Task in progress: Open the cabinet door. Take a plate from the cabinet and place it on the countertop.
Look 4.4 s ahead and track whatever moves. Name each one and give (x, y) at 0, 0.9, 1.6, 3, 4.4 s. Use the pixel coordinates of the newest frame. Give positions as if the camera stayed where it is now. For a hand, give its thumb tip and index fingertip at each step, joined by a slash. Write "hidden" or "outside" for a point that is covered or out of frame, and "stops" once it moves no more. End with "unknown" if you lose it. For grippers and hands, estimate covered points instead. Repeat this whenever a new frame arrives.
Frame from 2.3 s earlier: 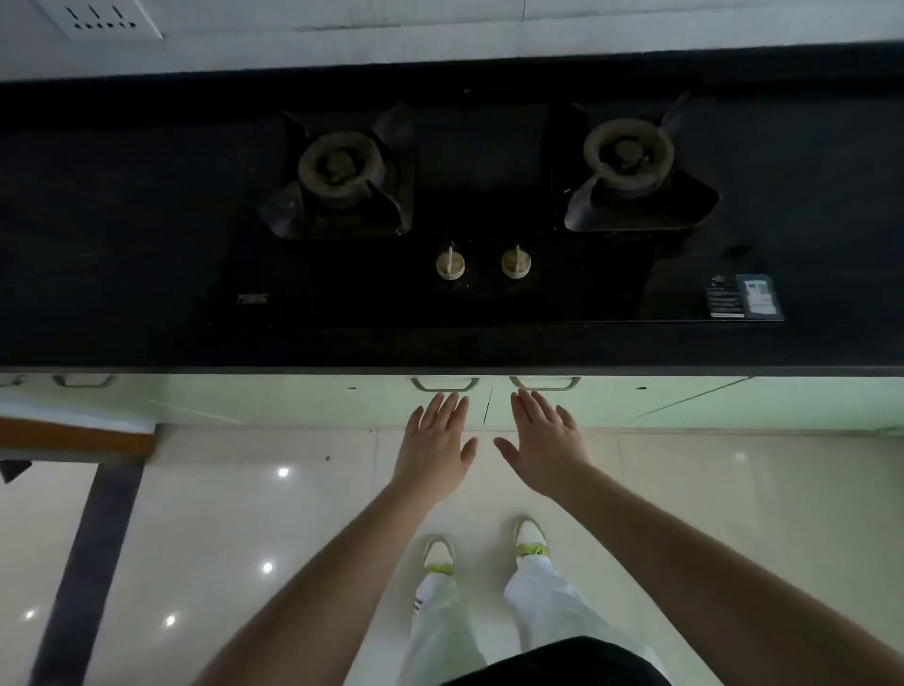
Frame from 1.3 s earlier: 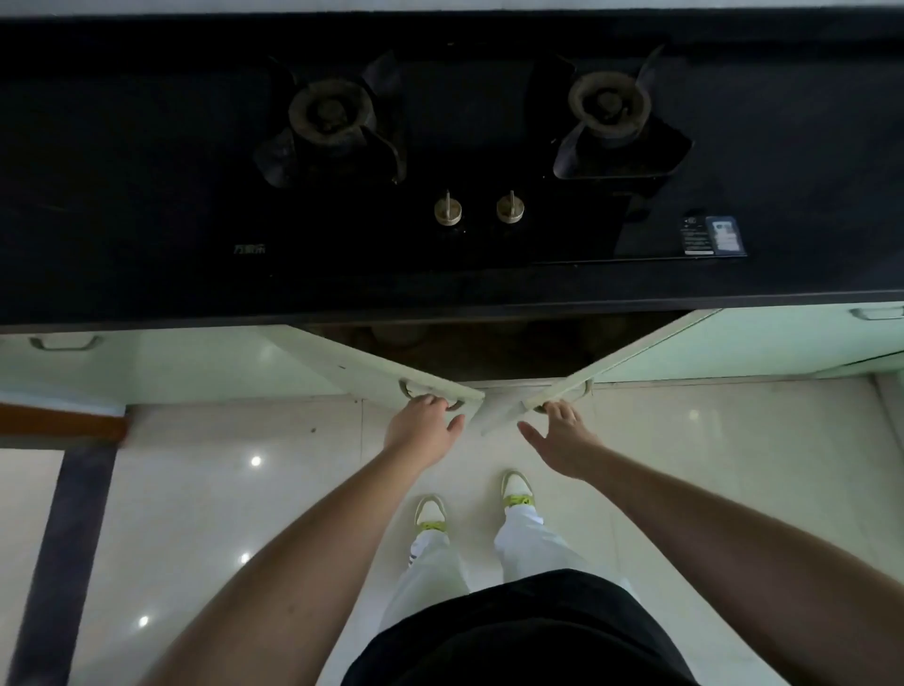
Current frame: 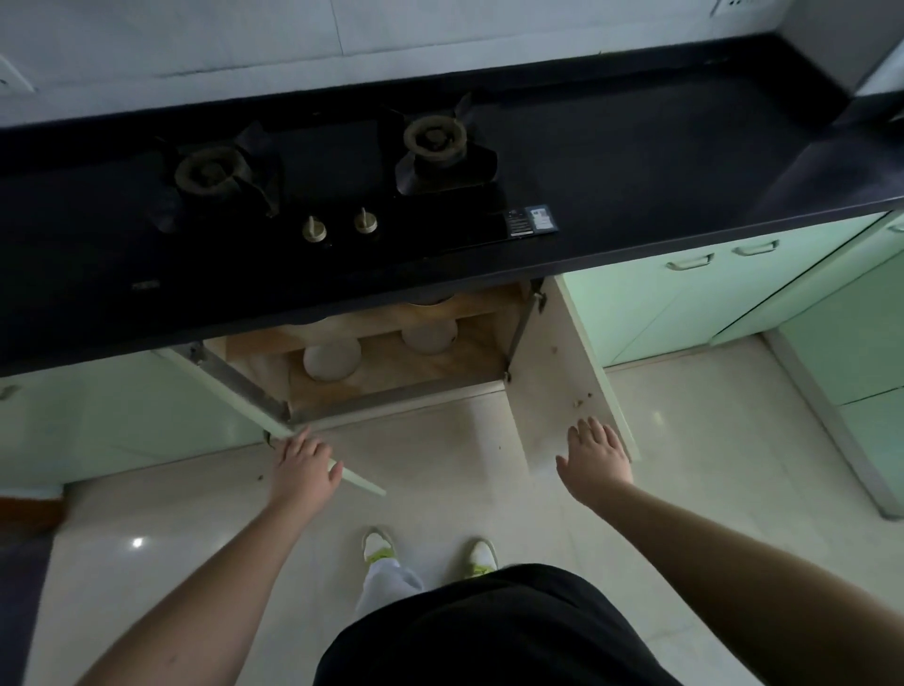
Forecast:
pale green cabinet door: (268, 419) (188, 470) (178, 447) stops
pale green cabinet door: (562, 375) (492, 440) stops
white "Life" plate with doodle rim: hidden (268, 335) (268, 335) (268, 335) (297, 338)
left hand: (337, 463)/(325, 454) (157, 602)/(148, 576) (213, 486)/(202, 472) (312, 368)/(296, 348) (310, 355)/(304, 336)
right hand: (557, 452)/(575, 421) (293, 499)/(298, 452) (278, 456)/(284, 402) (339, 356)/(338, 329) (332, 307)/(335, 313)

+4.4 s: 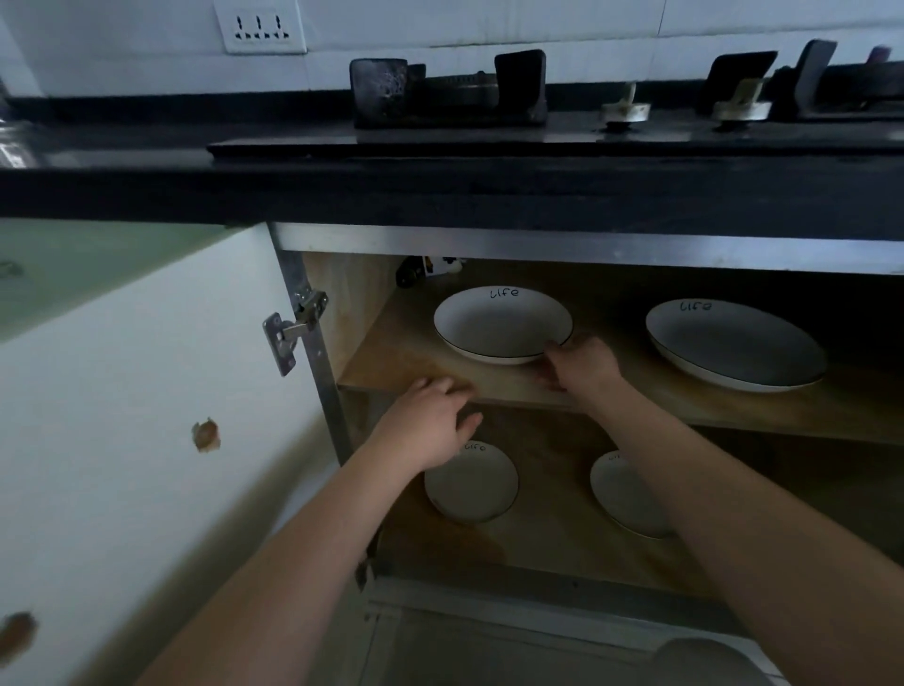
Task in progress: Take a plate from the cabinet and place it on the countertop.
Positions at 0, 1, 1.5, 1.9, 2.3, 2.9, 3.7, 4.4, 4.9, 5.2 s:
white "Life" plate with doodle rim: (501, 324) (481, 357) (477, 355) (478, 341) (527, 339) hidden hidden hidden hidden hidden
left hand: (480, 413)/(475, 381) (396, 360)/(393, 358) (400, 383)/(389, 358) (399, 440)/(390, 405) (358, 583)/(374, 483) unknown
right hand: (542, 343)/(546, 354) (538, 370)/(536, 356) (536, 373)/(529, 362) (560, 439)/(554, 417) (665, 586)/(635, 505) unknown

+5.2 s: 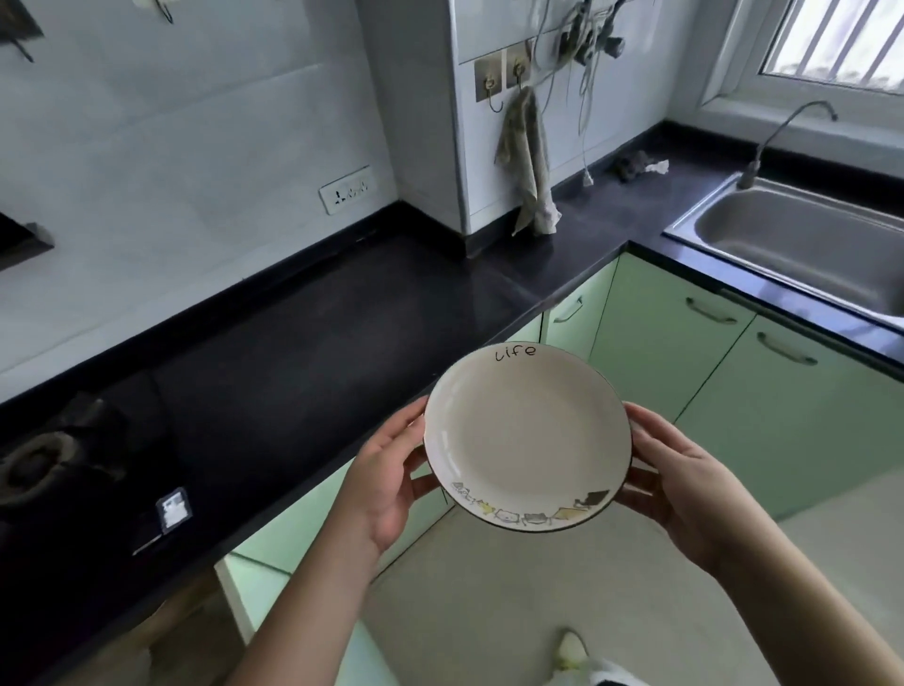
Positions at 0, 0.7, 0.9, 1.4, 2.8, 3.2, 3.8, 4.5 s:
white "Life" plate with doodle rim: (527, 436) (314, 382) (252, 385) (248, 384) (222, 337) (214, 335) stops
left hand: (429, 419)/(441, 395) (224, 417)/(226, 397) (166, 418)/(169, 402) (187, 407)/(186, 392) (174, 354)/(185, 346) (162, 352)/(157, 359) (181, 355)/(171, 355) (203, 386)/(187, 371)
right hand: (630, 427)/(607, 409) (375, 335)/(355, 331) (308, 338)/(294, 336) (297, 358)/(283, 350) (256, 320)/(271, 313) (246, 314)/(265, 307) (245, 308)/(254, 308) (293, 356)/(283, 326)

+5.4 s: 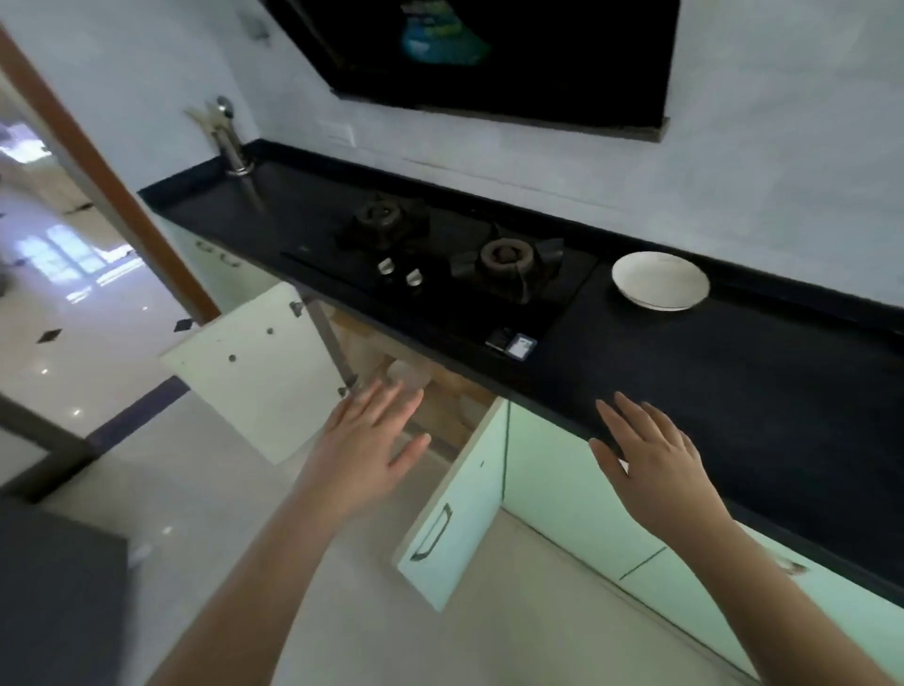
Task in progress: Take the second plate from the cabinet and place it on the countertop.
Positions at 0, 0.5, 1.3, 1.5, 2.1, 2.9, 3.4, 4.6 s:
left hand: (424, 435)/(420, 384) outside/(28, 537) outside/(1, 391) (41, 390)/(53, 351) (185, 308)/(211, 290) (297, 337)/(316, 325) (350, 364)/(364, 350) (391, 370)/(396, 356)
right hand: (595, 439)/(601, 399) (175, 531)/(203, 477) (124, 429)/(158, 395) (145, 378)/(174, 348) (242, 323)/(275, 302) (318, 349)/(349, 338) (367, 376)/(389, 363) (404, 388)/(416, 368)

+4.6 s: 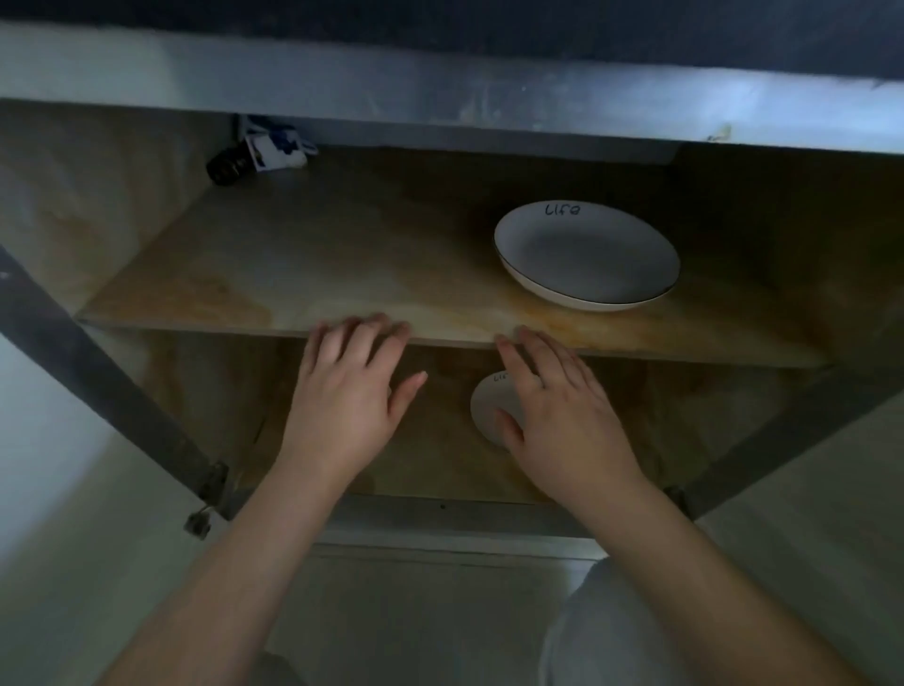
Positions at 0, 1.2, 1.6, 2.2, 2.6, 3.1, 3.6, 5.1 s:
white "Life" plate with cartoon cats: (586, 255) (586, 255) (567, 266) (567, 279) (570, 308) (538, 348) (478, 384) hidden
left hand: (416, 373)/(399, 332) (526, 300)/(522, 264) (522, 249)/(507, 265) (428, 206)/(464, 253) (451, 230)/(477, 296) (387, 311)/(433, 324) (295, 374)/(349, 347) unknown
right hand: (490, 407)/(501, 332) (597, 348)/(615, 288) (651, 297)/(654, 267) (723, 269)/(683, 279) (723, 298)/(678, 307) (676, 332)/(654, 335) (613, 351)/(592, 338) unknown

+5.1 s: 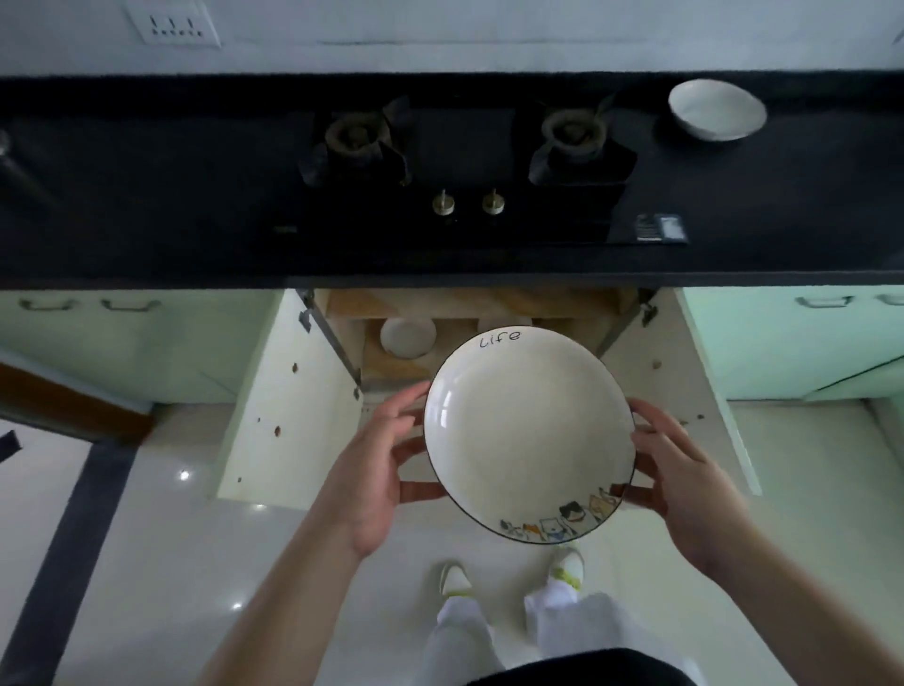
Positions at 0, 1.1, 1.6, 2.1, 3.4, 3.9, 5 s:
white "Life" plate with cartoon cats: (530, 434) outside outside outside outside outside (872, 152)
left hand: (408, 420)/(436, 386) outside outside outside outside (889, 155)/(878, 140) (830, 150)/(813, 138)
right hand: (634, 436)/(614, 401) outside outside outside outside outside outside

